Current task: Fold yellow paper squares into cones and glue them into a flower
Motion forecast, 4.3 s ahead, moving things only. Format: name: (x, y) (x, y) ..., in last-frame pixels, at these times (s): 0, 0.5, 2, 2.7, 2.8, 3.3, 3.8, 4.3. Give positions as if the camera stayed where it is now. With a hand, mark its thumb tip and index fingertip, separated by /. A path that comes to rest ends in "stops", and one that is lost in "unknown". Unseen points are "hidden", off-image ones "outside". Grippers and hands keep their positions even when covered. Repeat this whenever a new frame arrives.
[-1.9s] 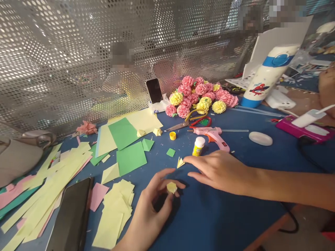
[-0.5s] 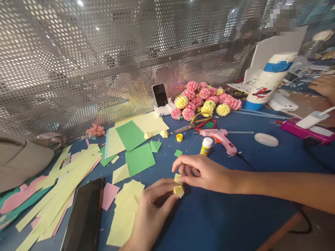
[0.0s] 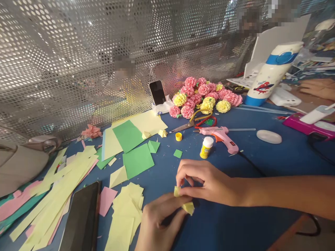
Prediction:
stack of folded yellow paper cones: (188, 208) (189, 209) (190, 210) (191, 211) (191, 211) (192, 212) (194, 214) (189, 209)
small yellow paper cone: (177, 191) (177, 191) (180, 192) (180, 193) (180, 193) (181, 194) (185, 193) (181, 189)
left hand: (186, 208)/(193, 202) (185, 210)/(192, 202) (188, 211)/(195, 203) (189, 212)/(195, 203) (189, 212)/(195, 203) (190, 214)/(197, 204) (191, 215)/(199, 205) (186, 210)/(194, 203)
right hand: (181, 191)/(181, 188) (183, 191)/(181, 191) (181, 187)/(185, 191) (182, 200)/(186, 193) (182, 199)/(186, 194) (182, 201)/(187, 195) (183, 196)/(192, 189) (182, 190)/(182, 188)

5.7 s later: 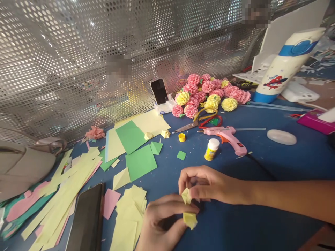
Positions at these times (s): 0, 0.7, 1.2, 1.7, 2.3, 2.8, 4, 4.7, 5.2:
stack of folded yellow paper cones: (190, 220) (182, 218) (178, 203) (172, 196) (173, 196) (176, 196) (179, 190) stops
small yellow paper cone: (186, 196) (200, 218) (196, 194) (185, 197) (182, 198) (183, 197) hidden hidden hidden
left hand: (194, 218)/(202, 214) (190, 227)/(200, 233) (183, 204)/(185, 198) (173, 194)/(173, 194) (173, 196)/(173, 195) (175, 196)/(178, 195) (188, 192)/(191, 205) (189, 192)/(192, 207) (196, 202)/(194, 198)
right hand: (187, 197)/(184, 195) (214, 234)/(198, 212) (196, 202)/(195, 198) (187, 208)/(184, 199) (185, 211)/(185, 197) (185, 208)/(186, 198) (189, 190)/(180, 187) (189, 193)/(184, 193) (189, 192)/(188, 191)

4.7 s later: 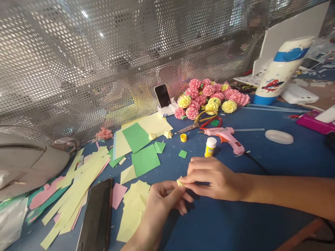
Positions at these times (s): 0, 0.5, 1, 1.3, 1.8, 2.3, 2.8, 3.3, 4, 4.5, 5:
stack of folded yellow paper cones: (180, 183) (181, 183) (181, 185) (183, 185) (184, 188) (183, 185) (184, 187) (185, 193) (182, 185) (184, 190) (188, 197)
left hand: (188, 183)/(191, 197) (194, 192)/(193, 191) (190, 190)/(192, 190) (185, 188)/(190, 193) (187, 188)/(195, 194) (186, 185)/(195, 188) (194, 194)/(193, 189) (188, 194)/(187, 189) (191, 190)/(192, 186) (189, 191)/(190, 190) (184, 198)/(193, 192)
right hand: (188, 183)/(183, 184) (189, 183)/(188, 183) (187, 185)/(187, 182) (190, 186)/(188, 188) (191, 187)/(188, 191) (187, 184)/(190, 188) (191, 188)/(188, 190) (192, 190)/(191, 189) (186, 182)/(190, 183) (188, 200)/(187, 183) (187, 196)/(196, 193)

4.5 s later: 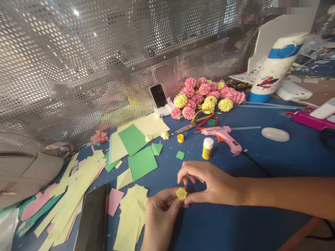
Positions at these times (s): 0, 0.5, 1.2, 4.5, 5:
stack of folded yellow paper cones: (182, 194) (186, 201) hidden (187, 194) (188, 198)
left hand: (187, 194)/(188, 193) (182, 202)/(191, 195) (195, 203)/(174, 167) unknown
right hand: (186, 204)/(184, 187) (185, 200)/(194, 197) (185, 203)/(200, 207) (191, 191)/(201, 197) (184, 194)/(189, 196)

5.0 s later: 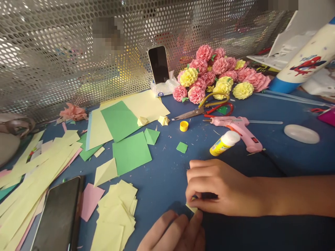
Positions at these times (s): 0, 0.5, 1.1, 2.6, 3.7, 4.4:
stack of folded yellow paper cones: (192, 208) (189, 205) (191, 206) (193, 205) (193, 206) (206, 214)
yellow glue stick: (224, 143) (224, 143) (224, 143) (204, 179) (203, 184) (225, 151)
right hand: (188, 203)/(194, 204) (199, 218)/(207, 214) (256, 132)/(249, 111) (191, 200)/(197, 193) (195, 199)/(198, 192) (228, 165)/(210, 149)

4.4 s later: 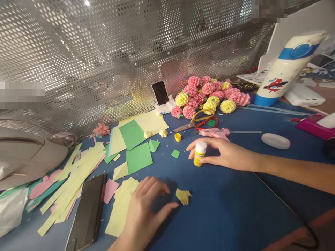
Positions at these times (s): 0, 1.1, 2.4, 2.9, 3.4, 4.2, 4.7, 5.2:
stack of folded yellow paper cones: (183, 197) (185, 187) (169, 212) (168, 201) (171, 204) (168, 206) (168, 211) (173, 215)
left hand: (179, 204)/(171, 200) (182, 185)/(179, 179) (173, 196)/(176, 200) (170, 190)/(173, 193) (171, 191)/(174, 195) (172, 192)/(176, 199) (176, 198)/(180, 210) (179, 200)/(183, 212)
right hand: (199, 163)/(190, 153) (206, 168)/(199, 154) (174, 211)/(176, 192) (172, 193)/(175, 191) (171, 195)/(177, 197) (173, 203)/(175, 188) (184, 228)/(176, 198) (186, 236)/(180, 203)

